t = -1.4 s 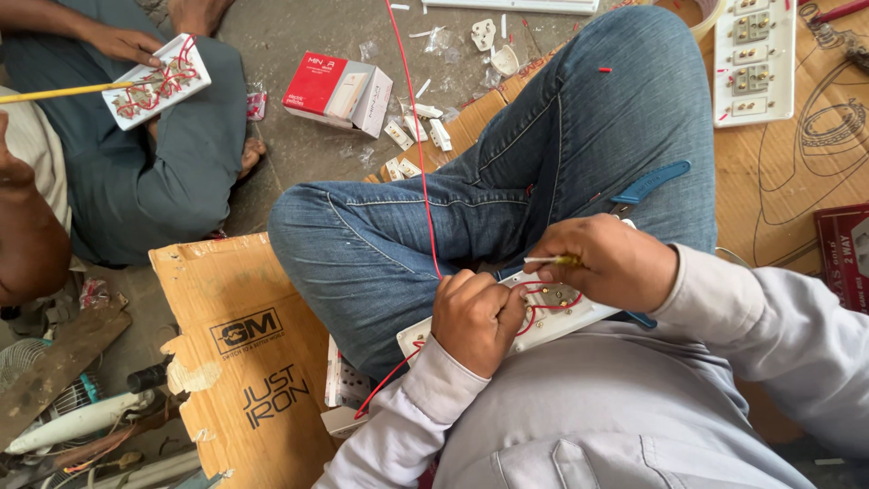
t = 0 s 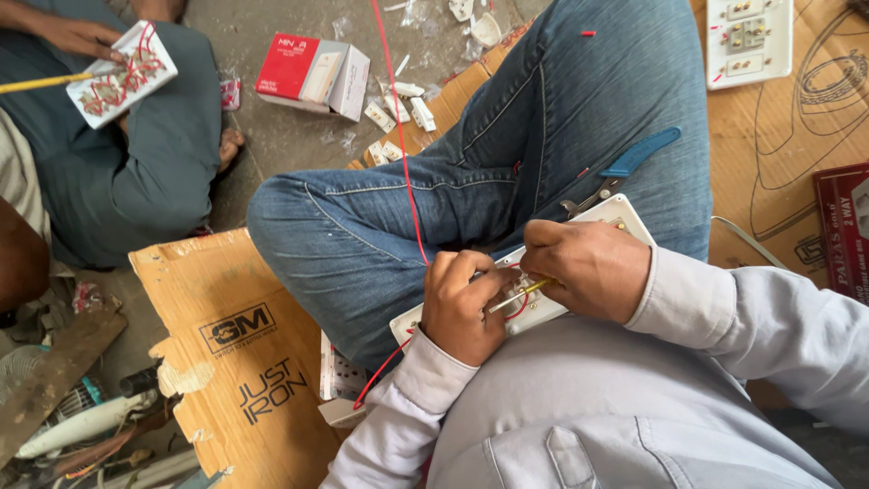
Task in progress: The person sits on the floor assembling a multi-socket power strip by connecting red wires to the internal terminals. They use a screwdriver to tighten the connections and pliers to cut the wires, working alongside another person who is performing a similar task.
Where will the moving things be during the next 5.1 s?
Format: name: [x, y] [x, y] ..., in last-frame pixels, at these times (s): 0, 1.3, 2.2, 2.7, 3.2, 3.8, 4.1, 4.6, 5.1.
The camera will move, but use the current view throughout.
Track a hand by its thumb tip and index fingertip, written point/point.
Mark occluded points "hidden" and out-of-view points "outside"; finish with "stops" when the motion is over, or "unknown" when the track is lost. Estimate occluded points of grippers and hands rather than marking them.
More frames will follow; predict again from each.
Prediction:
small yellow-handled screwdriver: [530, 289] [529, 272] [529, 278] [532, 279] [530, 280] [524, 289] [528, 296] stops
left hand: [488, 295]/[509, 278] [523, 296]/[520, 279] [509, 301]/[511, 290] [527, 288]/[517, 292] [518, 296]/[521, 284] [511, 294]/[524, 278] [504, 298]/[515, 280] [483, 298]/[501, 283] [479, 298]/[492, 282]

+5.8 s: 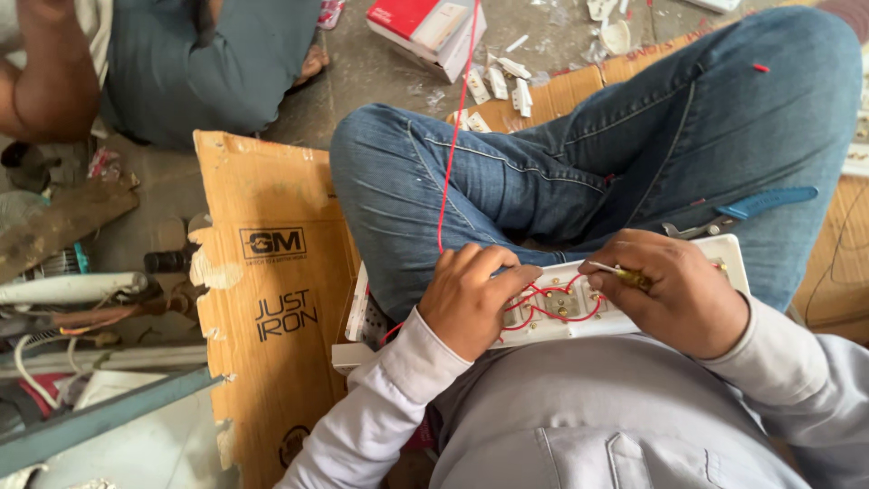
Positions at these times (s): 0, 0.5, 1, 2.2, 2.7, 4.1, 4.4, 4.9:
white power strip with red wiring: [584, 299] [586, 290] [584, 292] [595, 293] [597, 288] [604, 292] stops
small yellow-handled screwdriver: [622, 273] [564, 300] [565, 308] [546, 286] stops
left hand: [507, 289]/[536, 275] [511, 293]/[525, 269] [512, 297]/[514, 300] [517, 301]/[519, 296] [528, 296]/[531, 288] [525, 303]/[527, 295] [517, 303]/[527, 290] [501, 278]/[514, 271]
right hand: [602, 282]/[592, 267] [568, 309]/[551, 280] [569, 317]/[557, 289] [545, 307]/[548, 293] [552, 295]/[542, 282] stops

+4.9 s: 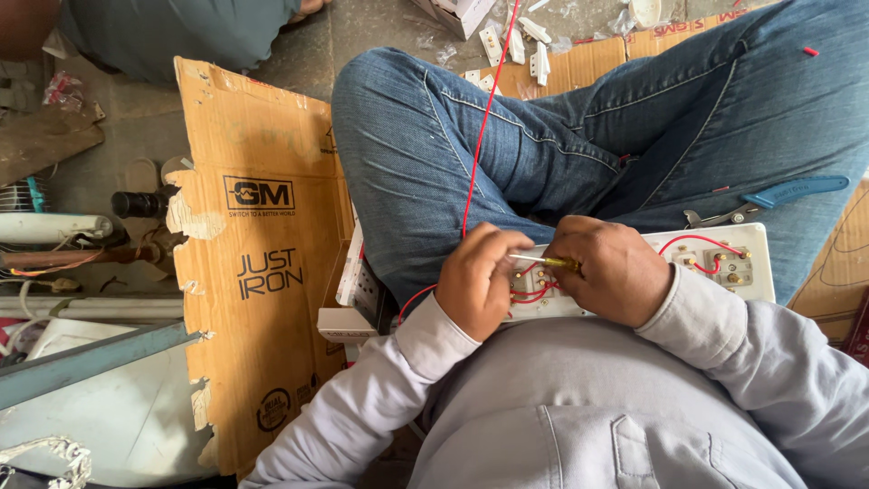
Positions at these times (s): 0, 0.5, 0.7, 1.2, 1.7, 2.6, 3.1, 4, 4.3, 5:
white power strip with red wiring: [615, 274] [593, 287] [596, 275] [550, 154] [562, 271] [581, 254] [579, 253] [590, 262] stops
small yellow-handled screwdriver: [549, 261] [746, 283] [770, 296] [617, 207] [639, 219] [732, 241] [626, 280] [645, 274] [648, 268] [641, 285]
left hand: [510, 252]/[525, 246] [541, 251]/[549, 250] [532, 256]/[537, 252] [510, 206]/[509, 196] [590, 318]/[574, 293] [614, 296]/[632, 293] [624, 279]/[621, 275] [627, 289]/[641, 262] [612, 273]/[640, 269] [631, 248]/[598, 259]
right hand: [563, 277]/[549, 263] [675, 292]/[667, 284] [698, 309]/[685, 299] [582, 245]/[568, 218] [644, 249]/[624, 233] [689, 249]/[672, 228] [618, 286]/[611, 271] [626, 291]/[632, 278] [622, 288]/[622, 266] [642, 286]/[640, 269]

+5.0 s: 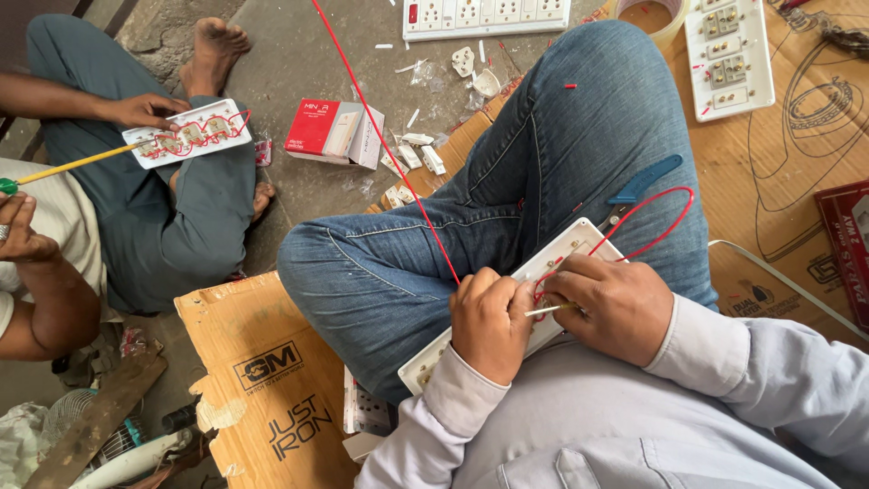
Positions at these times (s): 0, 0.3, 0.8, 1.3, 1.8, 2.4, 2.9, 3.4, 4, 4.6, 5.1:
small yellow-handled screwdriver: [559, 308] [564, 308] [576, 320] [593, 321] [588, 320] [575, 322] [561, 330] [561, 321] [556, 320] [554, 320] [543, 323]
left hand: [530, 285]/[515, 305] [531, 303]/[515, 294] [541, 298]/[537, 296] [549, 307]/[550, 306] [554, 316]/[557, 301] [552, 317]/[549, 288] [549, 320]/[545, 287] [542, 320]/[530, 314] [543, 317]/[523, 318] [535, 317]/[520, 317] [531, 321]/[518, 310]
right hand: [561, 309]/[552, 296] [563, 314]/[549, 297] [571, 312]/[563, 295] [572, 311]/[563, 298] [573, 314]/[566, 300] [580, 317]/[569, 304] [580, 326]/[576, 313] [574, 324]/[572, 314] [569, 324]/[566, 310] [566, 322]/[551, 305] [557, 324]/[555, 307]

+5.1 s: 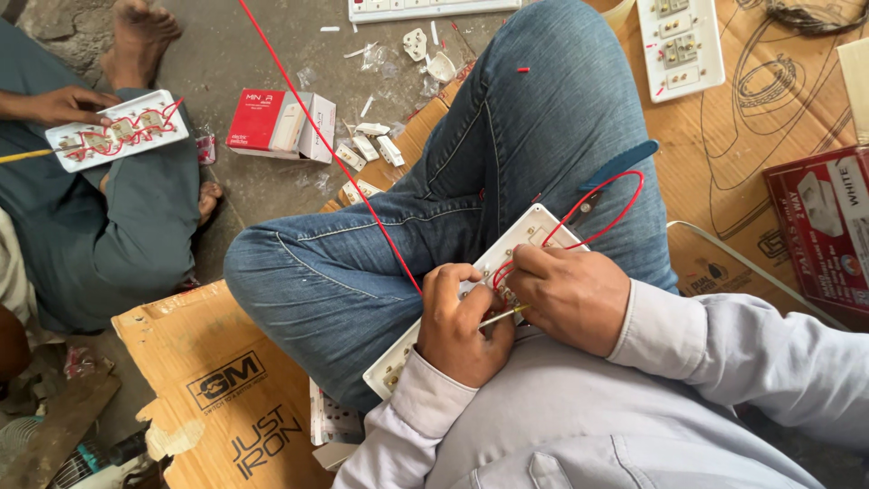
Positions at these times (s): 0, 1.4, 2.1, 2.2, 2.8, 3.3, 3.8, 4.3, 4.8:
white power strip with red wiring: [475, 304] [470, 308] [444, 322] [432, 326] [414, 334] [411, 318] [412, 315] [414, 306] [416, 304]
small yellow-handled screwdriver: [513, 312] [517, 304] [486, 204] [479, 229] [445, 300] [440, 302] [442, 300] [458, 297] [462, 296]
left hand: [501, 311]/[488, 302] [500, 307]/[490, 303] [460, 313]/[446, 276] [443, 315]/[430, 275] [426, 328]/[419, 298] [425, 324]/[420, 296] [427, 323]/[423, 298] [431, 324]/[429, 296] [433, 324]/[429, 293]
right hand: [528, 312]/[524, 296] [526, 300]/[514, 291] [510, 239]/[472, 204] [503, 249]/[473, 218] [480, 306]/[459, 299] [477, 310]/[453, 298] [488, 309]/[443, 298] [474, 314]/[459, 286] [470, 312]/[477, 290]

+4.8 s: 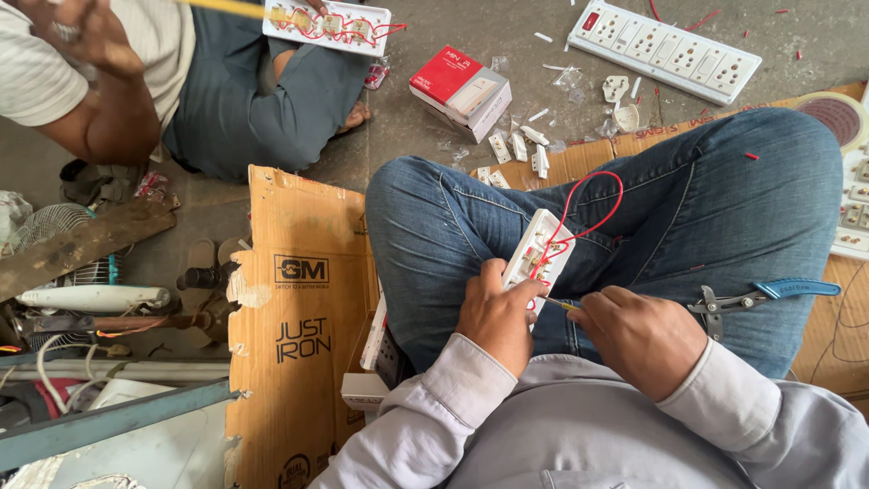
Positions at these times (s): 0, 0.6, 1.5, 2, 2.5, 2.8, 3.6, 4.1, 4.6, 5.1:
white power strip with red wiring: [523, 292] [524, 291] [568, 313] [603, 309] [602, 308] [600, 312] [626, 312] [620, 308] [620, 308] hidden
small yellow-handled screwdriver: [572, 310] [572, 308] [760, 297] [777, 298] [754, 305] [792, 301] [707, 361] [827, 281] [702, 146] [647, 86]
left hand: [526, 318]/[543, 290] [526, 318]/[545, 288] [591, 318]/[595, 263] [673, 329]/[688, 269] [665, 338]/[681, 305] [629, 359]/[648, 314] [552, 364]/[545, 334] [567, 407]/[563, 381] [611, 297]/[621, 237] [494, 115]/[452, 77]
right hand: [572, 328]/[591, 314] [575, 328]/[584, 312] [728, 311]/[735, 292] [730, 301]/[749, 289] [709, 315]/[745, 280] [758, 300]/[752, 287] [696, 358]/[676, 329] [748, 254]/[745, 244] [673, 51]/[673, 62] [625, 93]/[627, 100]

